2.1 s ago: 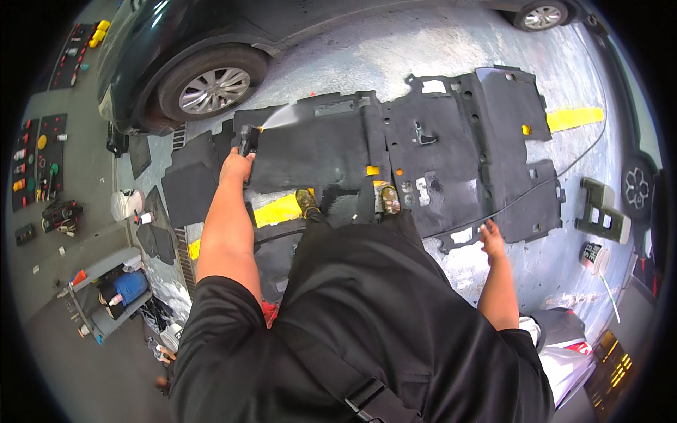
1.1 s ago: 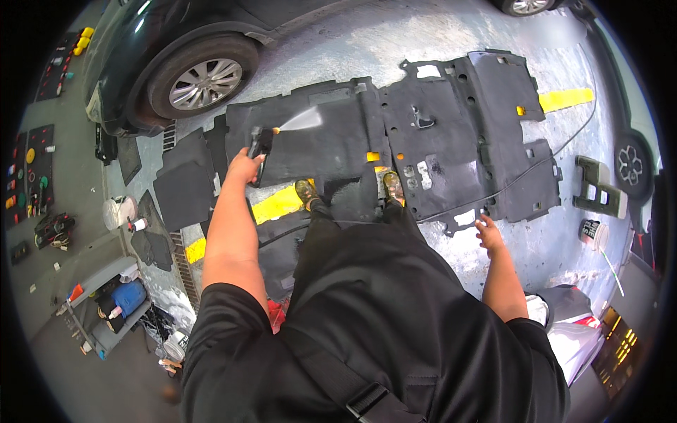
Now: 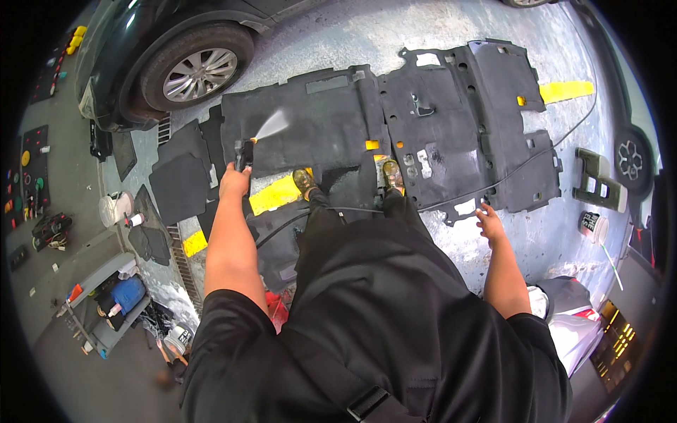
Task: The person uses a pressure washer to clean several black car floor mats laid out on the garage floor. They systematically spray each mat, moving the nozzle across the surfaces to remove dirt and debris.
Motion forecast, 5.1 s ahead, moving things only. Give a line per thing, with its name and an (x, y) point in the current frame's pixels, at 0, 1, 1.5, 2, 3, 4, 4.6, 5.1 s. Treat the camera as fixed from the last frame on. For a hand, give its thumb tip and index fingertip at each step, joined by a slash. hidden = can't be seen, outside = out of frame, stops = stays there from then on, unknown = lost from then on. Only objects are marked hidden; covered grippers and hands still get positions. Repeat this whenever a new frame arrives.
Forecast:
black and red pressure washer gun with hose: (243, 153) (304, 159) (249, 182) (274, 193) (211, 187) (215, 121) (190, 106) (198, 154)
left hand: (250, 168)/(233, 163) (304, 175)/(290, 163) (260, 193)/(245, 190) (279, 208)/(265, 205) (217, 195)/(211, 200) (229, 127)/(215, 142) (367, 273)/(372, 277) (232, 262)/(233, 262)
right hand: (475, 210)/(480, 204) (483, 212)/(489, 207) (488, 205)/(493, 199) (473, 181)/(479, 172) (259, 133)/(255, 118) (216, 133)/(228, 133) (198, 108)/(197, 104) (205, 155)/(203, 150)

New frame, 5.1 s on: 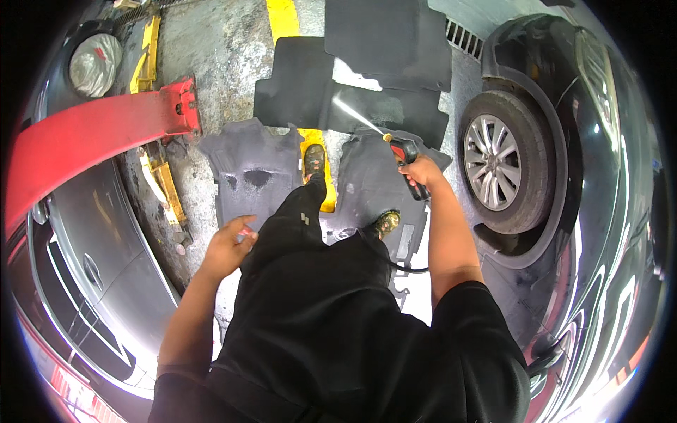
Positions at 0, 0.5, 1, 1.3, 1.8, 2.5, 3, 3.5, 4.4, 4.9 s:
black and red pressure washer gun with hose: (406, 159) (353, 126) (308, 97) (320, 53) (308, 74) (351, 83) (321, 85) (363, 94) (464, 180) (389, 126)
left hand: (251, 239)/(249, 224) (231, 272)/(226, 265) (247, 261)/(243, 254) (248, 251)/(245, 245) (260, 254)/(256, 249) (259, 261)/(254, 257) (230, 240)/(227, 234) (213, 235)/(210, 230) (214, 198)/(213, 187) (203, 221)/(200, 212)
right hand: (398, 170)/(406, 173) (352, 136)/(362, 137) (309, 113)/(319, 114) (318, 68)/(330, 68) (311, 89)/(322, 86) (345, 98)/(357, 99) (317, 101)/(330, 105) (349, 106)/(359, 115) (451, 176)/(454, 182) (381, 133)/(389, 140)

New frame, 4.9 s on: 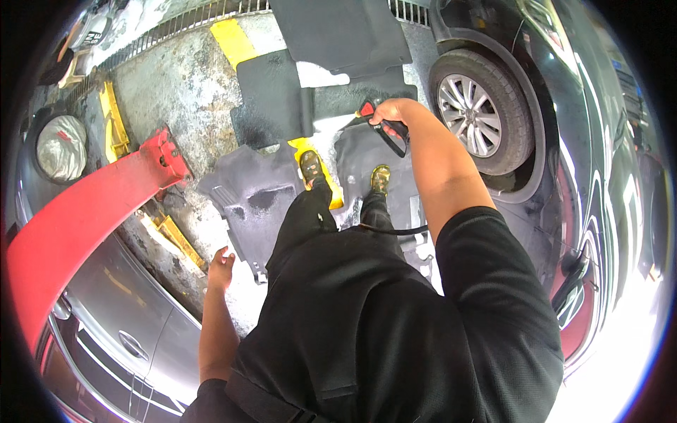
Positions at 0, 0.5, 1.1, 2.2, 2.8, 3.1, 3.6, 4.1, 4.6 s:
black and red pressure washer gun with hose: (377, 114) (448, 122) (449, 130) (397, 67) (369, 37) (381, 26) outside outside (242, 34)
left hand: (233, 254)/(225, 247) (237, 248)/(230, 240) (227, 245)/(220, 237) (239, 190)/(228, 173) (343, 75)/(335, 40) (357, 51)/(357, 14) outside (227, 7)/outside (237, 46)/(230, 26)
right hand: (371, 122)/(380, 126) (436, 124)/(441, 128) (434, 131)/(440, 135) (387, 51)/(386, 65) (359, 25)/(355, 39) (369, 16)/(360, 29) (386, 31)/(373, 43) (367, 56)/(371, 67) (350, 67)/(359, 83)

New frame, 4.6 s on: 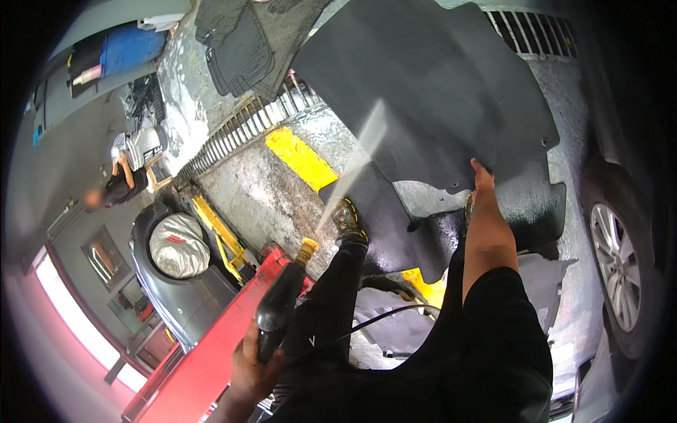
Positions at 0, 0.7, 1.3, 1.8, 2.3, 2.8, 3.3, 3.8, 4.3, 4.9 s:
black and red pressure washer gun with hose: (280, 301) (250, 332) (232, 335) (306, 337) (300, 343) (271, 303) (490, 294) (596, 319) (608, 308) (593, 295)
large rectangular black floor mat: (402, 93) (415, 122) (306, 87) (225, 228) (310, 135) stops
left hand: (280, 353)/(258, 315) (258, 376)/(228, 338) (249, 367)/(223, 340) (297, 364)/(292, 335) (297, 369)/(292, 355) (288, 323)/(286, 322) (416, 405)/(419, 351) (354, 355)/(350, 337) (352, 365)/(347, 344) (334, 377)/(328, 359)
right hand: (473, 159)/(488, 171) (424, 214)/(438, 194) (193, 229)/(220, 199) (141, 270)/(154, 241) (346, 124)/(370, 105) (308, 350)/(328, 298) (485, 273)/(483, 283) (583, 322)/(585, 325) (596, 313)/(597, 316) (579, 300)/(583, 302)

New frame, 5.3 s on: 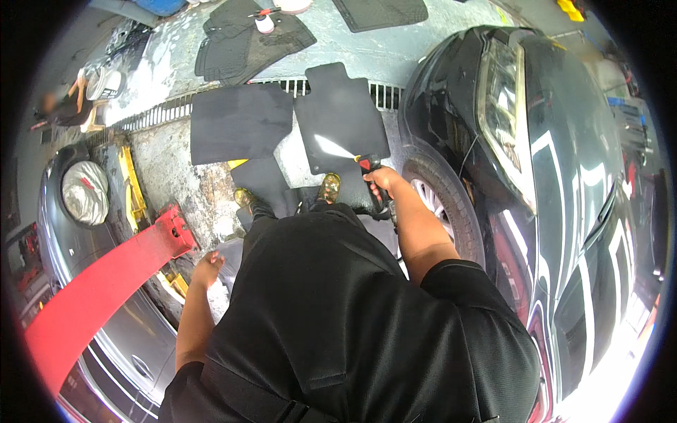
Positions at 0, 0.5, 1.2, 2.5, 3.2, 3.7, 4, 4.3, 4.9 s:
black and red pressure washer gun with hose: (372, 173) (355, 165) (344, 162) (371, 116) (382, 127) (397, 135) (401, 165) (402, 171) (374, 154)
left hand: (222, 258)/(214, 253) (233, 252)/(226, 246) (233, 264)/(227, 260) (226, 253)/(220, 251) (217, 253)/(212, 250) (217, 247)/(211, 241) (217, 249)/(211, 243) (216, 251)/(209, 245) (222, 250)/(216, 244)
right hand: (363, 176)/(369, 180) (352, 175)/(359, 175) (347, 170)/(349, 164) (361, 123)/(368, 124) (368, 132)/(375, 137) (386, 137)/(391, 139) (388, 165)/(390, 170) (392, 170)/(393, 175) (365, 162)/(371, 161)

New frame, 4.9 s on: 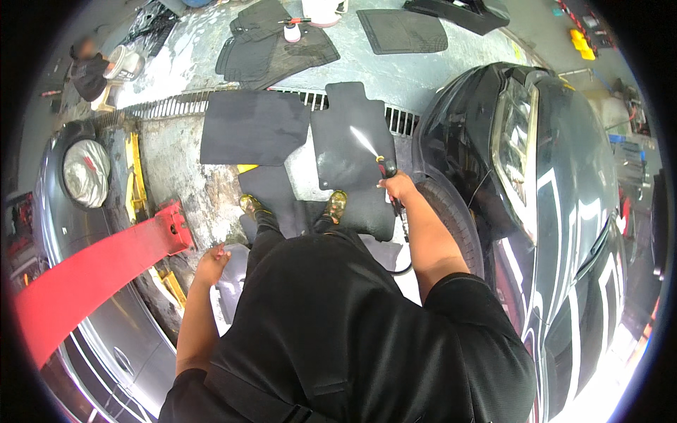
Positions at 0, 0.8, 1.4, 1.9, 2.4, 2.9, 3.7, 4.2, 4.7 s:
black and red pressure washer gun with hose: (389, 178) (350, 183) (312, 157) (289, 147) (275, 133) (250, 127) (224, 100) (200, 131) (249, 134)
left hand: (228, 254)/(221, 246) (224, 271)/(218, 267) (198, 266)/(194, 262) (191, 270)/(189, 267) (194, 272)/(193, 270) (197, 274)/(196, 272) (198, 272)/(199, 272) (204, 276)/(205, 276) (201, 276)/(203, 276)
right hand: (380, 184)/(385, 183) (347, 193)/(357, 197) (305, 168)/(313, 162) (285, 155)/(292, 154) (270, 143)/(277, 143) (247, 136)/(252, 136) (219, 109)/(227, 109) (197, 139)/(204, 137) (242, 140)/(251, 139)

